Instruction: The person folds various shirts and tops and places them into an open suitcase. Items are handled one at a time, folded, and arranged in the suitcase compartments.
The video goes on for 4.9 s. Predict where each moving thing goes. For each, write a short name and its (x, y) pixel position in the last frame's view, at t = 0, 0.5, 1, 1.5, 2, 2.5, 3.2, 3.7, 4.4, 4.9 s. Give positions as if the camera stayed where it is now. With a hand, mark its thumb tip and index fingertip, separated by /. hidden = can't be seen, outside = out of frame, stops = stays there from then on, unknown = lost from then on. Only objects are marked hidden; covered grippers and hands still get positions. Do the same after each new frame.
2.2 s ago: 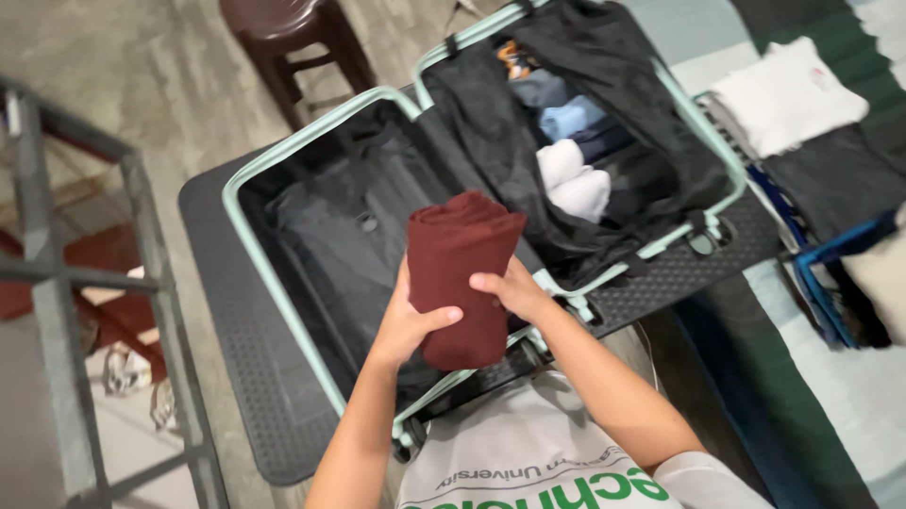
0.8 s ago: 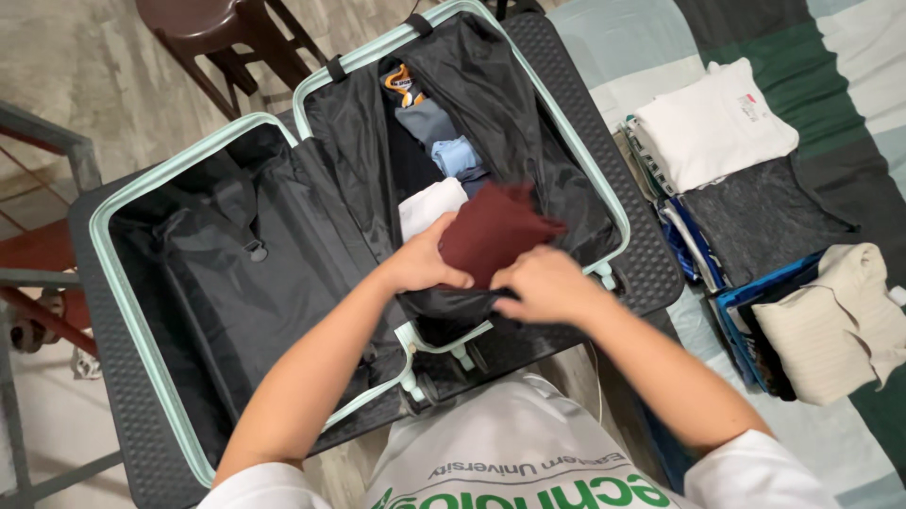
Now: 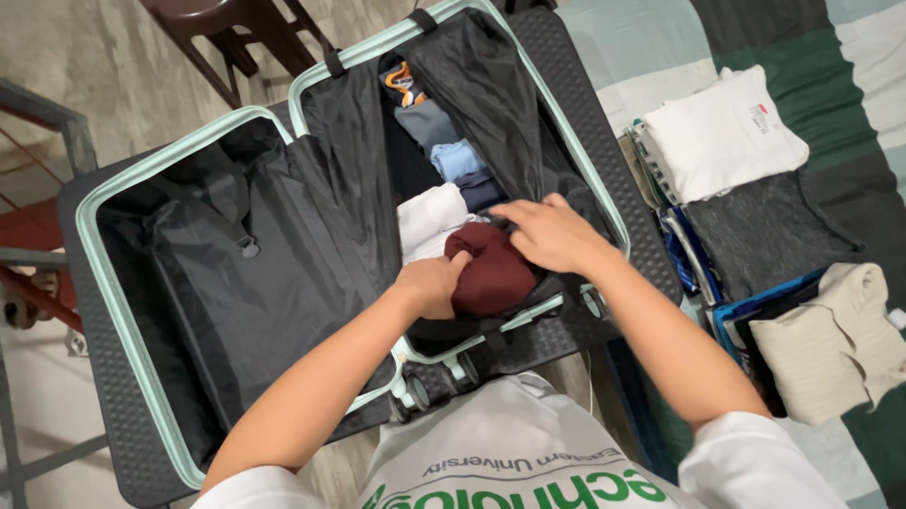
maroon rolled shirt: (490, 271) (505, 279) (493, 273) (491, 276) (489, 274) (476, 273) (454, 291) (488, 264) (481, 276) (467, 291)
left hand: (452, 313)/(466, 261) (491, 324)/(480, 241) (483, 305)/(475, 270) (475, 302)/(468, 261) (463, 291)/(465, 256) (454, 302)/(454, 257) (432, 289)/(435, 285) (432, 308)/(422, 298) (461, 345)/(455, 298) (476, 339)/(453, 316)
right hand: (518, 237)/(495, 216) (500, 244)/(485, 250) (515, 248)/(497, 244) (508, 279)/(498, 258) (526, 284)/(516, 261) (492, 289)/(466, 252) (469, 302)/(446, 269) (438, 300)/(425, 295) (475, 295)/(443, 271) (466, 296)/(439, 270)

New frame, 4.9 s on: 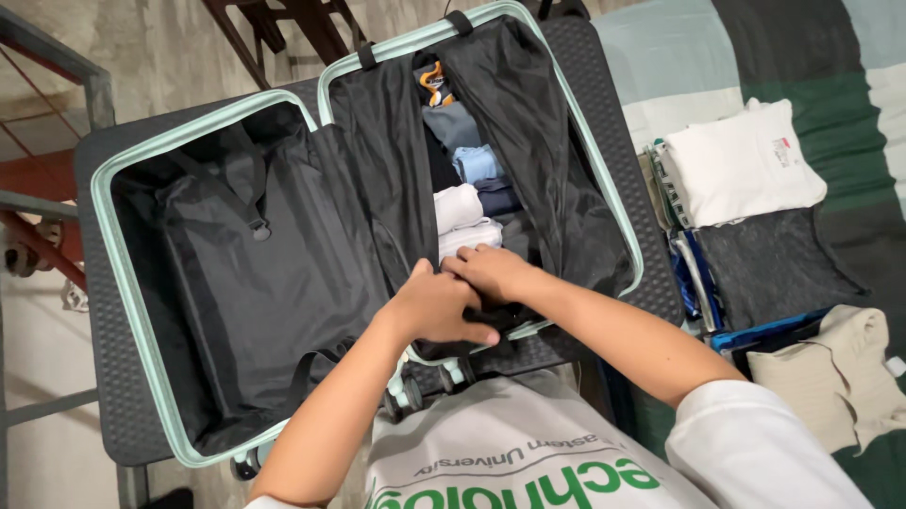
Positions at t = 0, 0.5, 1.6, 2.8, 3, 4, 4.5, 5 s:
maroon rolled shirt: (481, 296) (501, 279) hidden hidden (495, 270) hidden hidden hidden
cream ribbed collared top: (830, 382) (830, 382) (830, 382) (830, 382) (830, 382) (798, 374) (836, 408) (677, 421)
left hand: (486, 346)/(464, 320) (498, 314)/(501, 274) (377, 201)/(384, 159) (447, 182)/(456, 174) (445, 176)/(451, 169) (707, 338)/(680, 327) (773, 382)/(772, 375) (581, 490)/(603, 416)
right hand: (477, 299)/(453, 269) (541, 194)/(545, 131) (384, 181)/(392, 134) (494, 211)/(502, 203) (525, 240)/(531, 220) (729, 407)/(726, 419) (788, 448)/(775, 432) (710, 466)/(680, 402)

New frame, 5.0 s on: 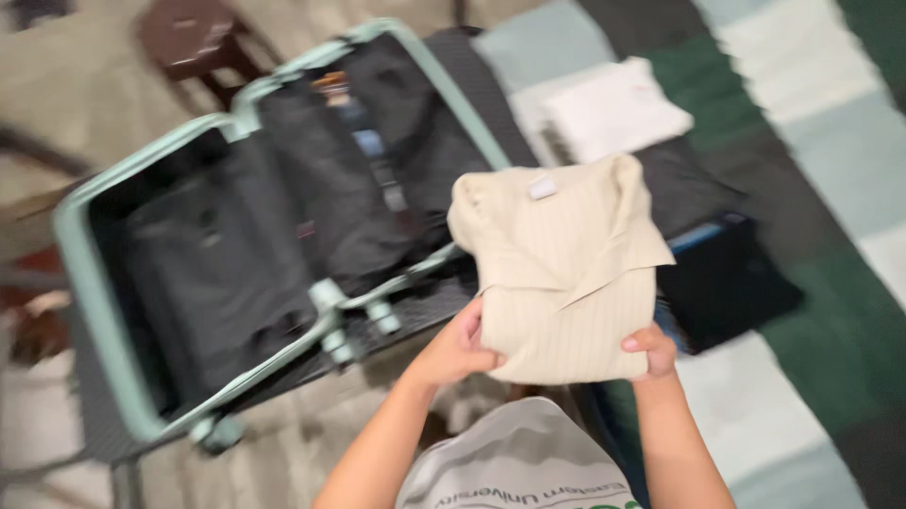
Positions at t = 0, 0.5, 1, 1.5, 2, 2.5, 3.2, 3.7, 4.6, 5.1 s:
cream ribbed collared top: (562, 273) (237, 389) (132, 278) (194, 263) (174, 265) (174, 283) (189, 270) (179, 275) (208, 289) (209, 281)
left hand: (498, 362)/(513, 299) (257, 467)/(248, 407) (173, 345)/(156, 316) (234, 337)/(203, 296) (237, 323)/(224, 299) (227, 321)/(233, 310) (236, 320)/(204, 273) (223, 309)/(214, 285) (207, 306)/(243, 296) (203, 295)/(235, 294)
right hand: (632, 346)/(601, 301) (341, 374)/(327, 335) (220, 269)/(224, 250) (288, 263)/(292, 259) (257, 282)/(260, 250) (244, 295)/(251, 282) (254, 275)/(280, 279) (252, 255)/(290, 235) (263, 269)/(252, 286) (257, 267)/(253, 271)

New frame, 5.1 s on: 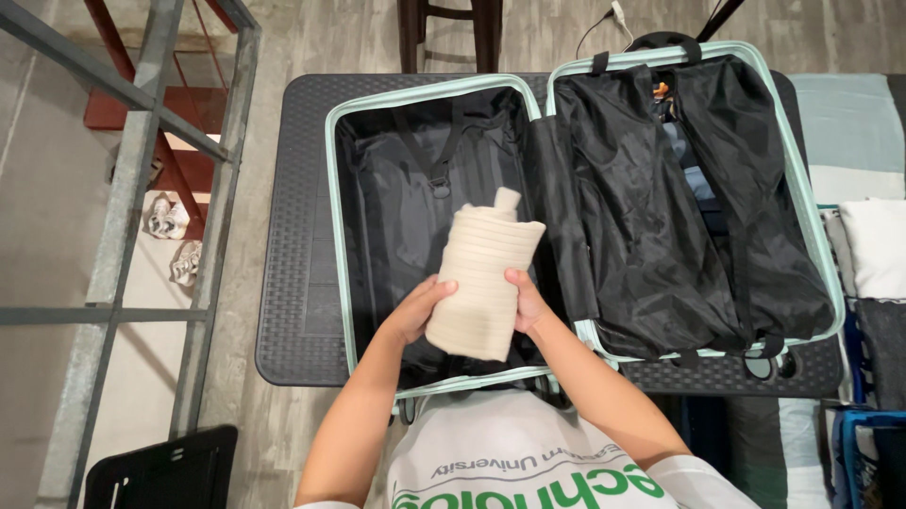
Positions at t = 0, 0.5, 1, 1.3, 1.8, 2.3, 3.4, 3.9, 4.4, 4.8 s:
cream ribbed collared top: (483, 281) (497, 259) (492, 259) (507, 265) (446, 225) (393, 184) (378, 182) (374, 177) (336, 135) (336, 135)
left hand: (453, 283)/(462, 282) (442, 292)/(445, 278) (448, 276)/(473, 265) (476, 275)/(497, 261) (413, 219)/(430, 206) (342, 165)/(351, 157) (401, 171)/(390, 130) (408, 174)/(399, 131) (455, 193)/(458, 149) (637, 312)/(660, 280)
right hand: (509, 271)/(480, 261) (527, 252)/(498, 240) (525, 277)/(509, 247) (548, 299)/(537, 261) (581, 248)/(563, 221) (420, 153)/(426, 145) (462, 165)/(460, 161) (453, 184)/(448, 185) (494, 230)/(490, 218) (735, 373)/(735, 363)

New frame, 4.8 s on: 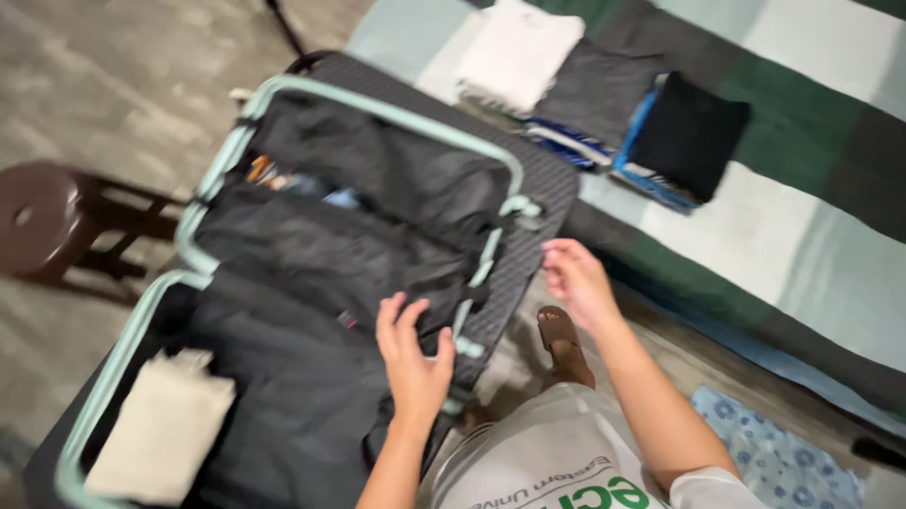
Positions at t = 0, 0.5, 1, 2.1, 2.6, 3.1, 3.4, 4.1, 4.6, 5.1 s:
black T-shirt: (691, 136) (691, 136) (707, 121) (564, 329) outside outside outside outside outside outside
left hand: (444, 332)/(422, 303) (648, 222)/(646, 206) (643, 228)/(634, 218) (486, 390)/(493, 345) outside outside outside outside outside/(303, 498) (290, 506)/(269, 502)
right hand: (553, 255)/(547, 248) (670, 203)/(658, 210) (712, 167)/(691, 182) (605, 271)/(554, 268) (431, 453)/(384, 444) (329, 473)/(335, 477) (289, 487)/(280, 471) (334, 434)/(321, 408) (309, 479)/(286, 460) (299, 450)/(295, 436)

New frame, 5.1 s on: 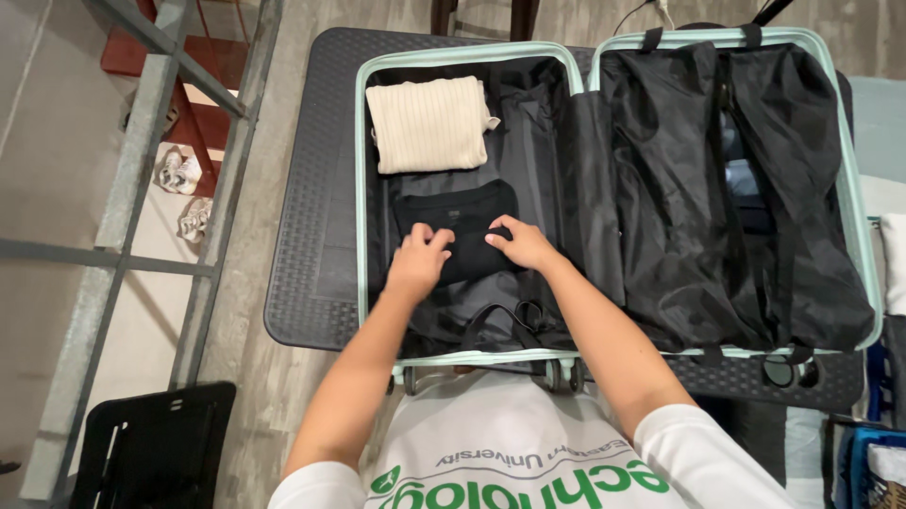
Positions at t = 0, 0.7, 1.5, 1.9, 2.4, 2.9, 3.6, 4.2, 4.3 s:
black T-shirt: (457, 235) (463, 244) (448, 224) (441, 201) (432, 189) (424, 171) stops
left hand: (453, 260)/(447, 238) (454, 281)/(457, 240) (441, 224)/(383, 209) (429, 197)/(407, 175) (448, 217)/(456, 182) (443, 196)/(447, 158) (424, 198)/(450, 161) (418, 207)/(439, 157) (425, 211)/(440, 158)
right hand: (490, 240)/(494, 228) (489, 290)/(484, 241) (472, 223)/(510, 205) (456, 193)/(476, 195) (473, 221)/(502, 192) (465, 279)/(461, 243) (475, 224)/(482, 203) (473, 274)/(479, 234) (472, 271)/(478, 231)

